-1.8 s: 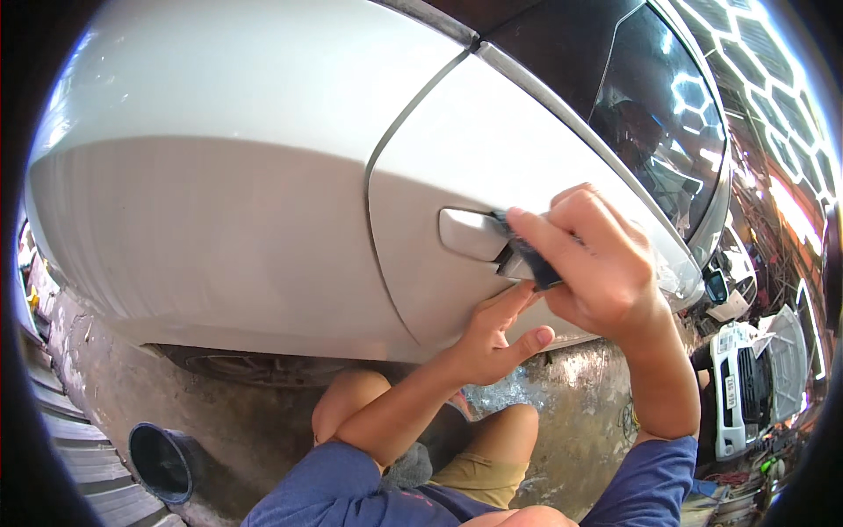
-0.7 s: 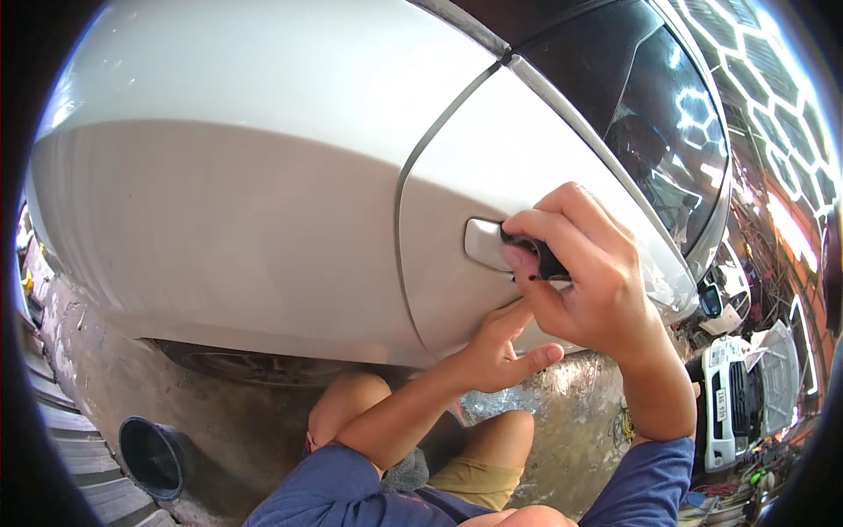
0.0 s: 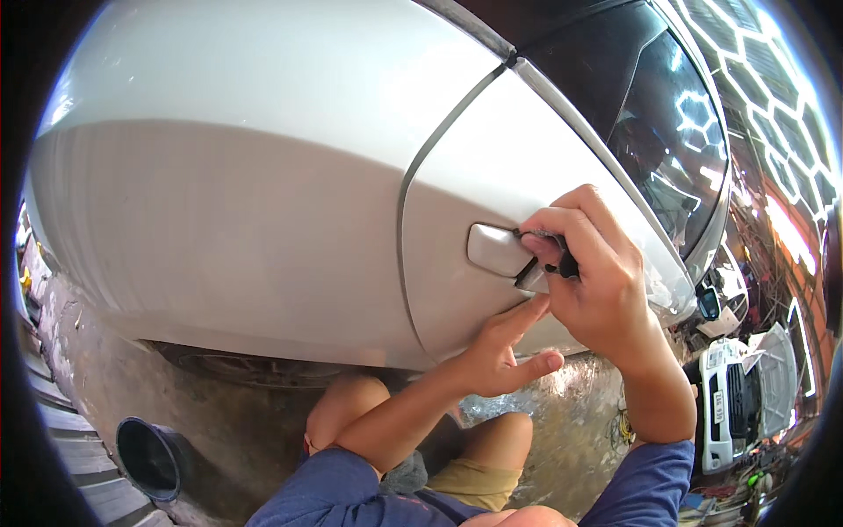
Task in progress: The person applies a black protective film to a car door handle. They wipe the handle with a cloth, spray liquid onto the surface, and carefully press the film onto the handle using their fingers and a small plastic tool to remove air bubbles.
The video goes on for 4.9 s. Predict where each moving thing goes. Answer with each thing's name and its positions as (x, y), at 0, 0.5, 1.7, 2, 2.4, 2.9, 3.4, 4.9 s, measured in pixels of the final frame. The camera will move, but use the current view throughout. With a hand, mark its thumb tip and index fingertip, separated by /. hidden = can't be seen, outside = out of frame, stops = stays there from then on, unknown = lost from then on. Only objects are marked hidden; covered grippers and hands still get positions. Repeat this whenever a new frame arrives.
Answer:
small black sheet: (560, 256) (530, 259) (510, 279) (501, 279) (513, 268) (500, 282) (616, 333) (470, 411)
left hand: (554, 359)/(551, 296) (559, 365)/(556, 292) (556, 378)/(560, 309) (555, 365)/(555, 303) (546, 365)/(549, 311) (561, 368)/(558, 307) (555, 340)/(544, 280) (451, 405)/(452, 397)
right hand: (541, 246)/(530, 226) (539, 244)/(532, 224) (518, 271)/(513, 224) (516, 280)/(500, 233) (514, 266)/(501, 225) (511, 276)/(503, 230) (590, 313)/(602, 305) (466, 418)/(474, 412)

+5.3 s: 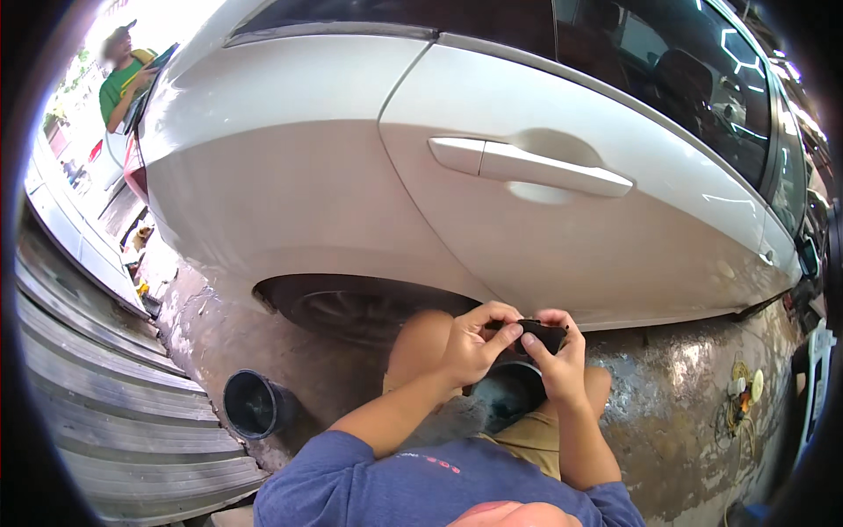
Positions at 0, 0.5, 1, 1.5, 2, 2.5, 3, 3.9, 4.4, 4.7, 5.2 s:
small black sheet: (537, 336) (550, 268) (533, 189) (553, 252) (540, 296) (551, 300) (525, 300) (534, 323) (527, 325) (529, 330) (520, 329)
left hand: (518, 330)/(520, 326) (523, 259)/(520, 253) (555, 239)/(550, 208) (534, 272)/(528, 236) (518, 299)/(505, 257) (520, 312)/(523, 280) (516, 320)/(522, 293) (513, 321)/(515, 305) (512, 322)/(515, 298) (511, 328)/(520, 305) (501, 307)/(499, 290)
right hand: (532, 331)/(539, 330) (532, 270)/(535, 254) (536, 200)/(521, 154) (545, 252)/(538, 225) (560, 286)/(563, 272) (558, 314)/(558, 294) (546, 320)/(556, 288) (540, 317)/(542, 288) (536, 311)/(537, 290) (534, 304)/(538, 290) (532, 297)/(528, 307)

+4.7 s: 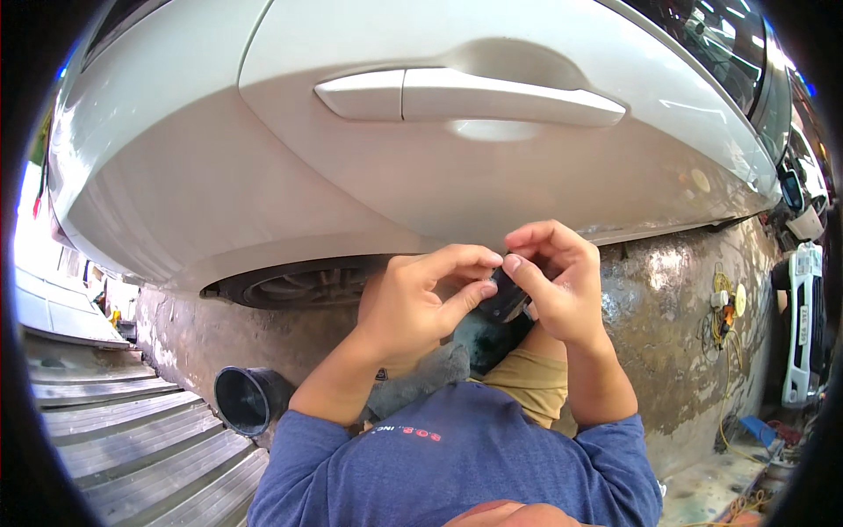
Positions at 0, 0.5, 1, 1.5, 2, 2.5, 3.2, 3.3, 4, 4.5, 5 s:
small black sheet: (506, 291) (496, 296) (491, 312) (498, 261) (513, 255) (450, 77) (464, 71) (444, 74) (435, 75) (436, 72) (467, 73)
left hand: (484, 290)/(491, 262) (468, 271)/(462, 251) (496, 273)/(489, 259) (489, 276)/(483, 258) (492, 252)/(485, 248) (511, 171)/(501, 133) (546, 185)/(542, 121) (556, 187)/(555, 132) unknown
right hand: (508, 260)/(511, 240) (506, 253)/(502, 265) (510, 261)/(495, 271) (502, 269)/(508, 267) (508, 255)/(512, 242) (502, 92)/(465, 60) (503, 93)/(458, 52) (494, 85)/(447, 46) (470, 76)/(434, 54) (472, 72)/(435, 50) (505, 74)/(462, 49)

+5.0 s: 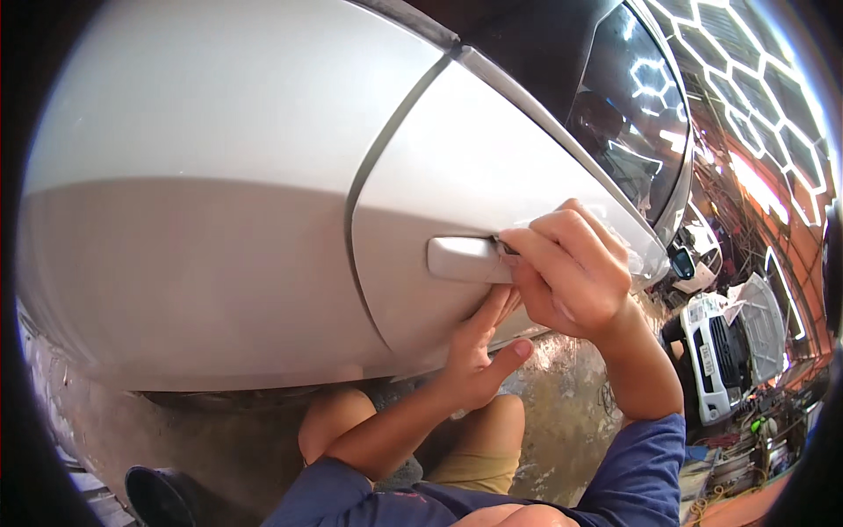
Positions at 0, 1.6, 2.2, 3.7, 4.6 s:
right hand: (530, 250)/(516, 229) (525, 254)/(512, 237) (521, 256)/(513, 236) (531, 277)/(523, 239) (520, 259)/(511, 238)

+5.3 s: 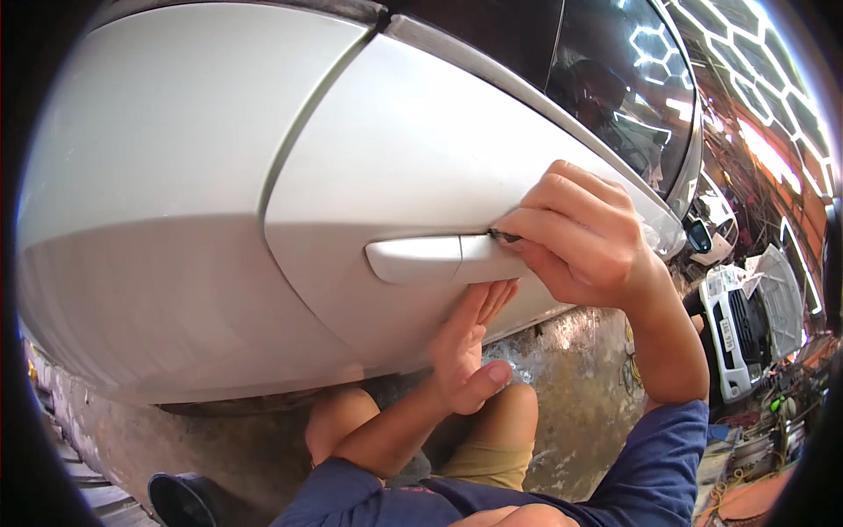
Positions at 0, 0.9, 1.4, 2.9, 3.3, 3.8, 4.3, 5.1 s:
small black sheet: (504, 236) (454, 390) (439, 388) hidden (467, 424) (426, 400) hidden hidden
gray microfiber cloth: (412, 469) (398, 472) (534, 219) (496, 390) (400, 366) (400, 496) outside outside
left hand: (502, 375)/(482, 266) (302, 465)/(276, 443) (482, 267)/(504, 200) (486, 424)/(482, 399) (389, 324)/(319, 320) (361, 466)/(340, 432) outside outside
right hand: (523, 243)/(518, 229) (451, 390)/(454, 390) (434, 388)/(436, 387) (442, 392)/(440, 383) (472, 412)/(468, 413) (425, 392)/(427, 395) (400, 431)/(404, 434) (404, 421)/(405, 426)

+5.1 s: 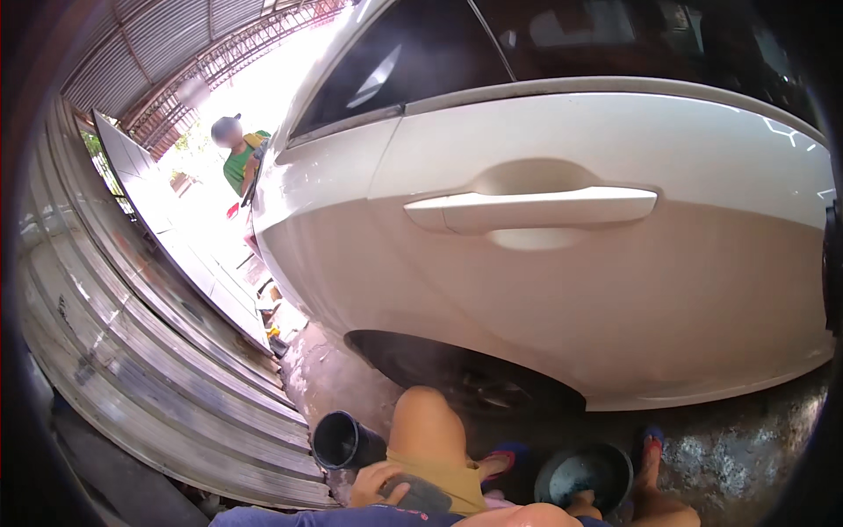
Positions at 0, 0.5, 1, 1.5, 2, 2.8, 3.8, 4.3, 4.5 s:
small black sheet: hidden (581, 462) (508, 238) (503, 243) (500, 235) (504, 232) (555, 357) (536, 254) (525, 238)
gray microfiber cloth: (416, 494) (441, 484) stops
left hand: (410, 488)/(401, 473) (531, 423)/(529, 413) (446, 265)/(438, 258) (441, 284)/(432, 274) (447, 279)/(442, 272) (446, 277)/(445, 272) (525, 351)/(524, 345) (472, 279)/(455, 279) (453, 278)/(444, 281)
right hand: (586, 479)/(584, 484) (580, 466)/(587, 461) (533, 251)/(505, 232) (523, 250)/(494, 229) (522, 241)/(495, 224) (522, 240)/(496, 221) (569, 350)/(573, 346) (566, 274)/(537, 251) (553, 256)/(522, 231)

